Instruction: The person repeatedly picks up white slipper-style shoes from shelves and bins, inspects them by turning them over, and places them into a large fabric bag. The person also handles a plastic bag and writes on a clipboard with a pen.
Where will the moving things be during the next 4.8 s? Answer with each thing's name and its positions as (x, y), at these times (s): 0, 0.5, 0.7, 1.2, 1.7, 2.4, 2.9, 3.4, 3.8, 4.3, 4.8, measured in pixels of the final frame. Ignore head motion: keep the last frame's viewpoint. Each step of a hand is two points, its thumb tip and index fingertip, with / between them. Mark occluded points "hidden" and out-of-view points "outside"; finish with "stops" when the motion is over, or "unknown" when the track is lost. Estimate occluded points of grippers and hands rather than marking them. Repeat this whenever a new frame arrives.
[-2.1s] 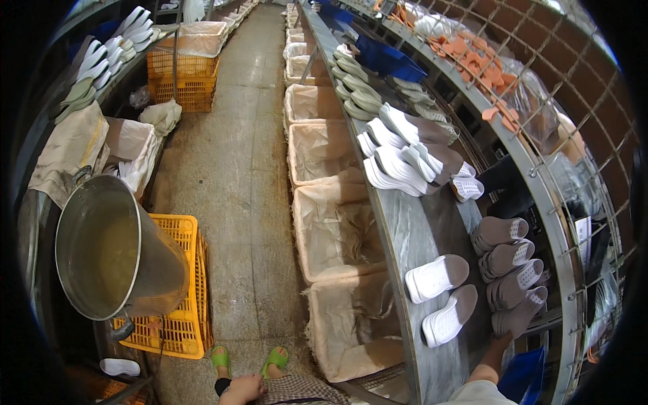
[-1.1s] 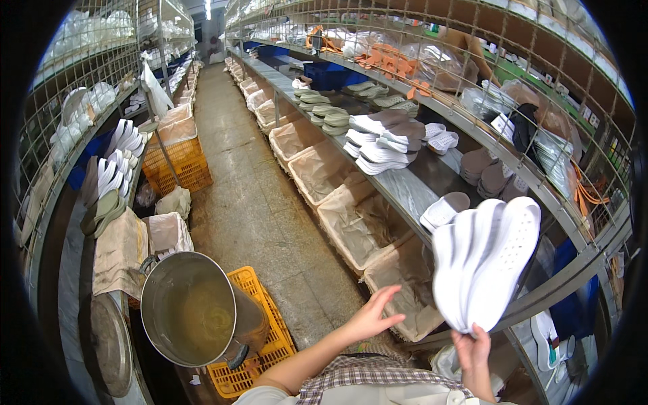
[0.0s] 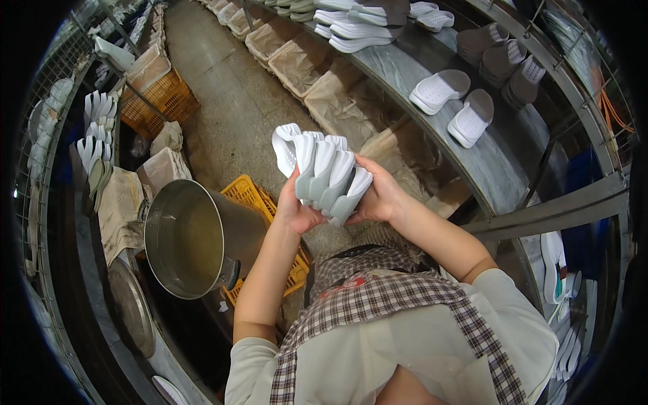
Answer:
stack of white soles with grey-green treads: (324, 172) (326, 182) (326, 183) (331, 185) (325, 175) (306, 165) (336, 180) (328, 180) (330, 196) (328, 194) (340, 190)
left hand: (296, 162)/(328, 162) (306, 172)/(336, 171) (304, 171)/(336, 172) (309, 175)/(337, 180) (306, 189)/(319, 171) (271, 170)/(299, 148) (290, 204)/(317, 183) (292, 209)/(311, 184) (303, 233)/(308, 197) (273, 194)/(300, 181) (272, 198)/(308, 183)
right hand: (358, 153)/(330, 167) (358, 163)/(337, 178) (359, 163)/(338, 179) (370, 170)/(340, 184) (387, 186)/(360, 159) (357, 197)/(359, 147) (365, 182)/(369, 123) (387, 178)/(372, 156) (389, 221)/(365, 168) (382, 160)/(350, 156) (379, 182)/(353, 185)

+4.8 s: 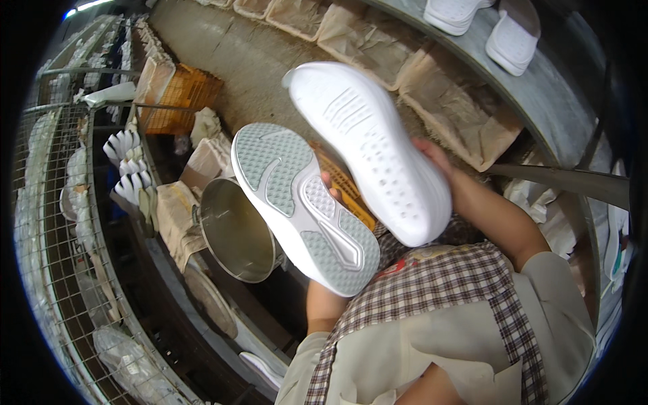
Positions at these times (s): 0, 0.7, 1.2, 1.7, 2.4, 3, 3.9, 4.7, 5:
stack of white soles with grey-green treads: (359, 162) (391, 151) (388, 167) (465, 171) (445, 166) (469, 102) (467, 113) (463, 109) (463, 109)
small stack of white soles: (513, 35) (513, 35) (513, 35) (513, 35) (410, 122) (467, 113) (465, 125) (463, 112) hidden
white sole with black tread: hidden hidden hidden hidden hidden hidden (452, 121) (473, 141) (458, 118)
left hand: (284, 193)/(318, 164) (284, 179)/(305, 158) (345, 158)/(348, 137) (457, 103)/(437, 49) (405, 213)/(388, 185) (472, 143)/(456, 120) (447, 173)/(440, 165) (439, 184)/(432, 175) (434, 186)/(427, 180)
right hand: (406, 140)/(377, 147) (421, 140)/(394, 146) (422, 148)/(399, 152) (473, 159)/(448, 152) (459, 153)/(439, 157) (487, 90)/(488, 94) (474, 119)/(484, 103) (448, 122)/(445, 117) (450, 113)/(451, 108)

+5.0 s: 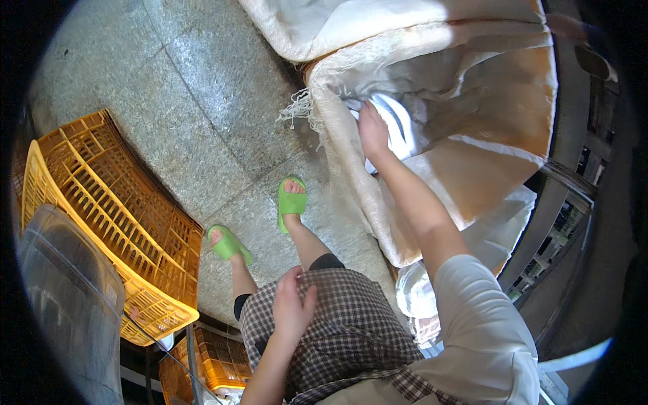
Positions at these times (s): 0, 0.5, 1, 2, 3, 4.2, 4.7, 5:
white sole with black tread: (362, 127) (482, 219) hidden hidden hidden hidden hidden hidden
left hand: (314, 289)/(298, 270) (285, 377)/(244, 356) unknown
right hand: (360, 122)/(364, 112) (560, 275)/(575, 241) unknown

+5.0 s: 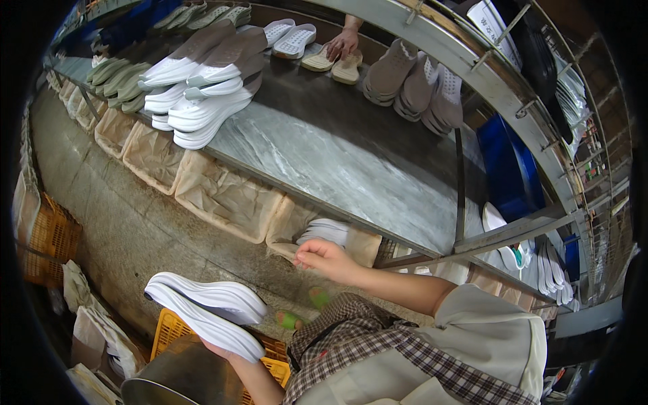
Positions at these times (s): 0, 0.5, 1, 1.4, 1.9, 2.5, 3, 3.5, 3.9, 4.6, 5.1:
white sole with black tread: (218, 297) (130, 289) (62, 261) (33, 258) hidden hidden hidden hidden hidden (48, 212) (43, 212)
white sole with black tread: (205, 324) (133, 319) (68, 298) (45, 289) hidden hidden hidden hidden (40, 281) (53, 180) (56, 193)
clear plastic bag: hidden hidden hidden hidden hidden hidden hidden hidden hidden (52, 281) (63, 268)
left hand: (197, 323)/(197, 300) (121, 323)/(114, 303) (65, 274)/(66, 259) (44, 279)/(42, 264) unknown
right hand: (299, 255)/(294, 259) (214, 263)/(211, 264) (111, 228)/(113, 233) (67, 212)/(70, 220) (32, 216)/(35, 214) unknown

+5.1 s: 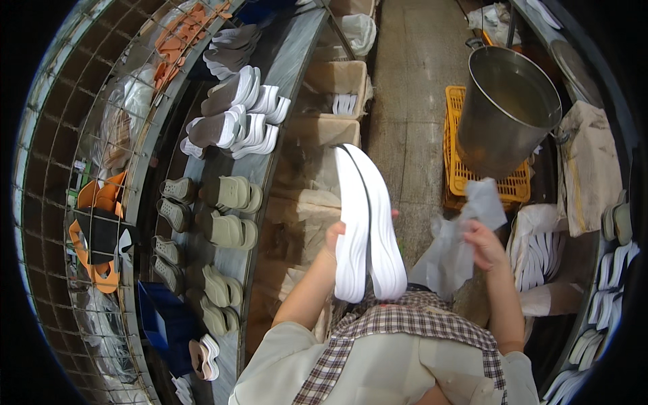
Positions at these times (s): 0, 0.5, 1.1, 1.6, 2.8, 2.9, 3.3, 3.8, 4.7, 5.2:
white sole with black tread: (382, 223) (394, 175) (366, 98) (359, 60) outside outside outside outside outside hidden
white sole with black tread: (351, 223) (368, 176) (347, 103) (337, 61) outside outside outside outside outside hidden
clear plastic bag: (456, 243) (420, 185) (387, 88) (390, 30) outside outside outside outside outside outside
left hand: (345, 229)/(385, 204) (361, 176)/(390, 171) (338, 104)/(357, 99) (335, 58)/(345, 60) outside outside outside outside outside outside
right hand: (469, 232)/(465, 225) (407, 173)/(408, 175) (407, 88)/(407, 88) (411, 9)/(409, 14) outside outside outside outside outside outside

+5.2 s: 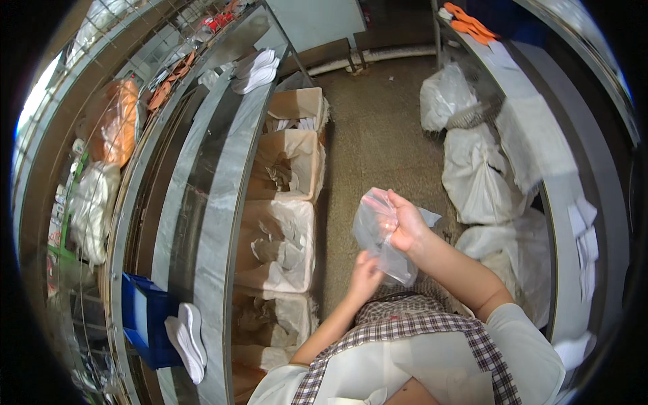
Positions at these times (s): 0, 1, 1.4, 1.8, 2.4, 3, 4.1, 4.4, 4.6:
clear plastic bag: (385, 235) (313, 92) (311, 78) (312, 73) (310, 62) (300, 59) stops
clipboard with paper forms: hidden (252, 53) (254, 60) (263, 56) (271, 40) stops
red pen: hidden hidden hidden hidden hidden hidden (312, 62) (288, 38) (268, 60)
left hand: (384, 270)/(381, 261) (312, 98)/(315, 97) (316, 82)/(318, 80) (319, 76)/(321, 74) (294, 67)/(295, 69) (280, 65)/(286, 67) stops
right hand: (392, 191)/(375, 191) (285, 56)/(284, 56) (256, 65)/(254, 59) (274, 63)/(270, 55) (330, 55)/(334, 57) (336, 78)/(337, 79) (314, 59)/(314, 63) (283, 39)/(278, 43) (273, 59)/(267, 60)

